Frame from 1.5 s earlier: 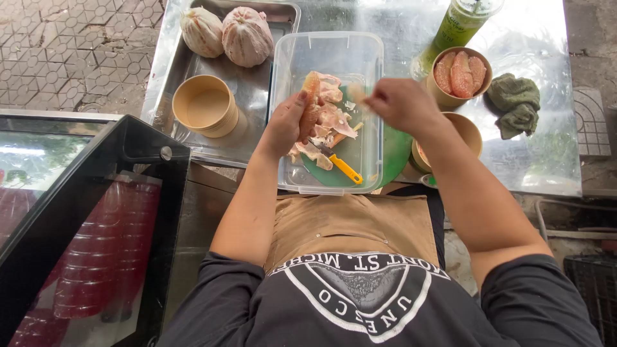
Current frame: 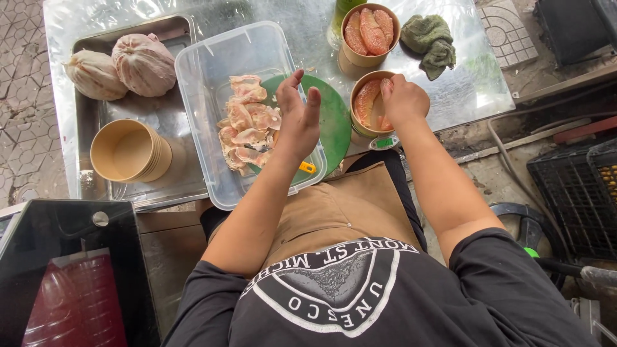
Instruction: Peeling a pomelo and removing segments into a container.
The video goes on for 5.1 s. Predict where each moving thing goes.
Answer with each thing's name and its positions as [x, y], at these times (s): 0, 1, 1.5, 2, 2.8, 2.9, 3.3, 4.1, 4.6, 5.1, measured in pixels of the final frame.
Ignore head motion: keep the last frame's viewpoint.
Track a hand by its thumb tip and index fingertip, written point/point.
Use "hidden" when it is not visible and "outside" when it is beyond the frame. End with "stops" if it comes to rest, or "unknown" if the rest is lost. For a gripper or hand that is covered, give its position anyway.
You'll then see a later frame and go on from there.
peeled pomelo segment: [385, 112] [387, 111] [389, 111] [384, 115] [378, 122] [379, 122] [382, 120] stops
left hand: [315, 92]/[298, 72] [323, 97]/[310, 79] [322, 99]/[309, 82] [386, 118]/[383, 110] [387, 114]/[372, 89] [386, 113]/[373, 95] [386, 112]/[379, 89] [383, 120]/[372, 116] [386, 105]/[372, 106] [376, 108]/[370, 105]
right hand: [384, 85]/[395, 83] [371, 115]/[376, 108] [381, 106]/[383, 103] [406, 100]/[407, 99] [398, 100]/[398, 97] [398, 100]/[397, 96] [398, 100]/[398, 98] [386, 106]/[403, 88] [383, 103]/[400, 88] [387, 104]/[395, 93]

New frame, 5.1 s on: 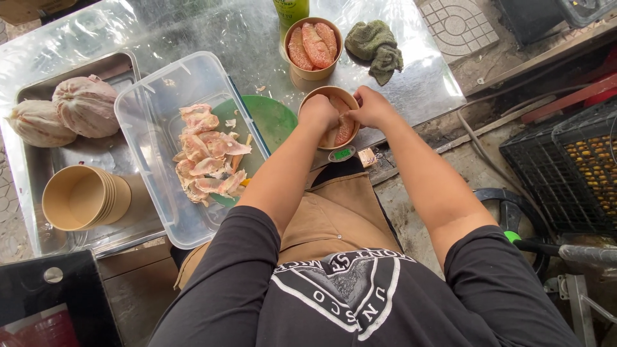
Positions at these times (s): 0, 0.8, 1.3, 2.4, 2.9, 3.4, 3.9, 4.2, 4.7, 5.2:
yellow-handled knife: [245, 181] [245, 181] [269, 192] [221, 184] [207, 184] [218, 150] [139, 158] [183, 73] [185, 94] [172, 109]
pink peeled pomelo: [88, 107] [88, 107] [88, 107] [83, 106] [87, 111] [68, 111] [141, 166] [159, 168] [141, 167] [169, 144]
peeled pomelo segment: [344, 129] [313, 128] stops
strip of pink pith: hidden hidden hidden hidden hidden hidden hidden [180, 109] [212, 135] hidden
left hand: [334, 120]/[328, 117] [198, 136]/[187, 127] [164, 169]/[118, 147] [94, 100]/[18, 88] [116, 118]/[48, 102] [88, 123]/[11, 111] [172, 194]/[67, 177] [151, 210]/[116, 167] [88, 213]/[143, 162] [145, 189]/[150, 151]
right hand: [345, 115]/[351, 103] [325, 102]/[332, 84] [267, 185]/[249, 168] [264, 190]/[240, 171] [237, 182]/[227, 161] [222, 164]/[230, 142] [141, 153]/[149, 144] [190, 92]/[204, 95] [201, 123]/[212, 114] [184, 121]/[171, 121]

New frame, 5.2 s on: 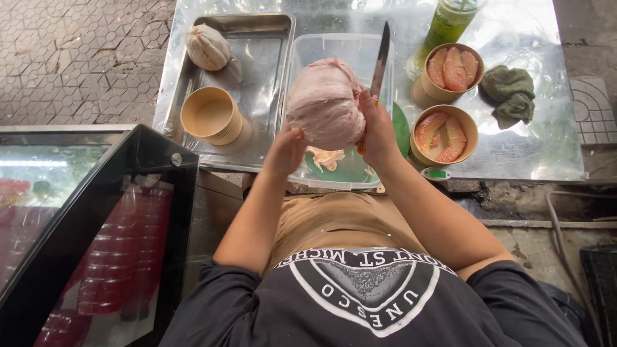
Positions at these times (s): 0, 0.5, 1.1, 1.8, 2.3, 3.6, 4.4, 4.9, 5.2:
yellow-handled knife: [379, 73] [388, 75] [363, 91] [345, 89] [338, 95] [349, 84] [348, 136] [350, 128] [348, 127]
pink peeled pomelo: [326, 104] [325, 109] [313, 109] [320, 120] [321, 124] stops
left hand: [299, 129]/[308, 102] [337, 146]/[292, 90] [319, 131]/[288, 103] [330, 130]/[287, 114] [326, 145]/[298, 117] [336, 146]/[290, 104] [340, 142]/[290, 111] [341, 137]/[291, 113] [339, 132]/[288, 114]
right hand: [368, 88]/[347, 85] [364, 84]/[358, 79] [354, 88]/[347, 89] [325, 104]/[340, 103] [331, 112]/[338, 110] [352, 101]/[350, 101] [363, 155]/[375, 150] [368, 142]/[379, 139] [364, 144]/[376, 139]

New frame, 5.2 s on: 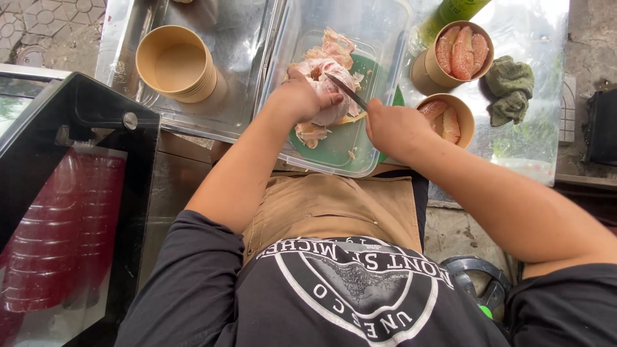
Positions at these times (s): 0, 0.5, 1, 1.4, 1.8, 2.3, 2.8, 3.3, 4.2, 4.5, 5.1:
yellow-handled knife: [354, 96] [350, 83] [342, 86] [340, 87] [343, 90] [340, 83] [351, 96] [339, 88] [402, 76] [376, 135] hidden
pink peeled pomelo: [322, 91] [321, 87] [327, 89] [325, 91] [326, 88] [323, 94] [326, 94] [322, 85] [314, 95] [315, 104] [319, 108]
left hand: [342, 100]/[283, 70] [339, 88]/[280, 67] [340, 101]/[287, 62] [342, 96]/[290, 67] [342, 89]/[291, 66] [341, 74]/[291, 66] [335, 65]/[292, 71] [327, 46]/[290, 72] [313, 71]/[304, 55] [317, 110]/[311, 76] [320, 125]/[311, 87]
right hand: [369, 119]/[382, 115] [367, 100]/[377, 99] [354, 104]/[364, 102] [356, 111]/[365, 108] [354, 114]/[362, 109] [345, 102]/[356, 102] [365, 127]/[370, 126] [341, 109]/[352, 108] [396, 98]/[402, 109] [373, 138]/[380, 127] [319, 120]/[317, 85]

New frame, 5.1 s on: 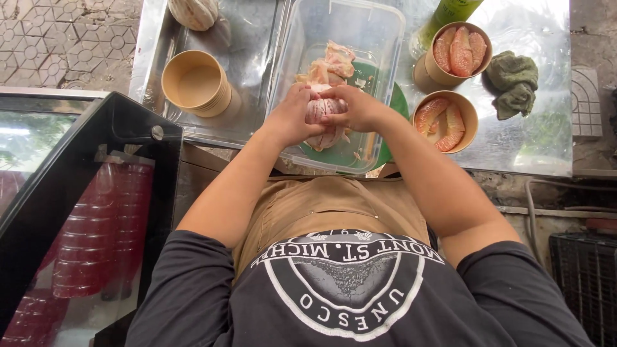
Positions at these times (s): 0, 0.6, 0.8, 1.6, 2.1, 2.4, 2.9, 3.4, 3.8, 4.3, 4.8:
pink peeled pomelo: [323, 116] [325, 117] [326, 116] [326, 119] [326, 121] [327, 119] [330, 118] [324, 111] [320, 93] [325, 93] [360, 78]
left hand: [325, 131]/[314, 96] [332, 130]/[321, 103] [331, 128]/[324, 105] [321, 129]/[320, 104] [317, 131]/[316, 109] [314, 131]/[313, 109] [308, 133]/[310, 116] [310, 129]/[310, 93] [319, 94]/[317, 85] [324, 99]/[332, 93] [317, 120]/[329, 101]
right hand: [323, 126]/[320, 94] [326, 127]/[324, 106] [329, 121]/[327, 105] [333, 123]/[325, 104] [334, 122]/[327, 112] [340, 113]/[330, 106] [338, 106]/[332, 99] [327, 106]/[326, 79] [331, 102]/[331, 57] [340, 101]/[334, 53] [372, 52]/[360, 30]

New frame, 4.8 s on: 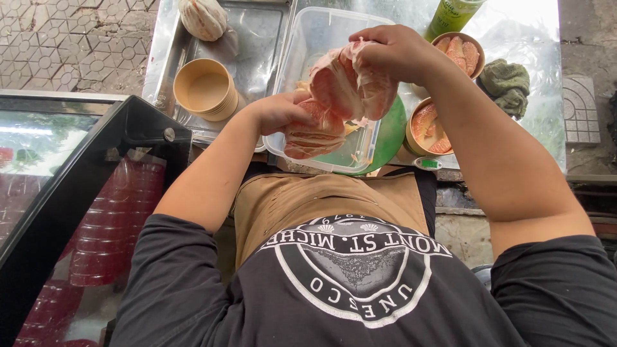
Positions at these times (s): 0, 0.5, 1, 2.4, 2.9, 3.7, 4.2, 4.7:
pink peeled pomelo: [353, 82] [367, 170] [417, 91] [341, 71] stops
smaller pomelo half: [313, 130] [297, 193] [273, 191] [339, 105] [340, 114] [335, 110] [337, 109] [336, 103]
left hand: [314, 122]/[326, 105] [296, 181]/[318, 175] [261, 170]/[299, 169] [349, 119]/[331, 84] [350, 121]/[326, 88] [343, 112]/[329, 85] [345, 114]/[327, 82] [348, 113]/[328, 78]
right hand: [363, 57]/[353, 38] [399, 144]/[375, 142] [443, 95]/[418, 68] [352, 94]/[363, 56] [351, 91]/[346, 73] [354, 80]/[347, 66] [348, 83]/[352, 66] [350, 74]/[358, 61]

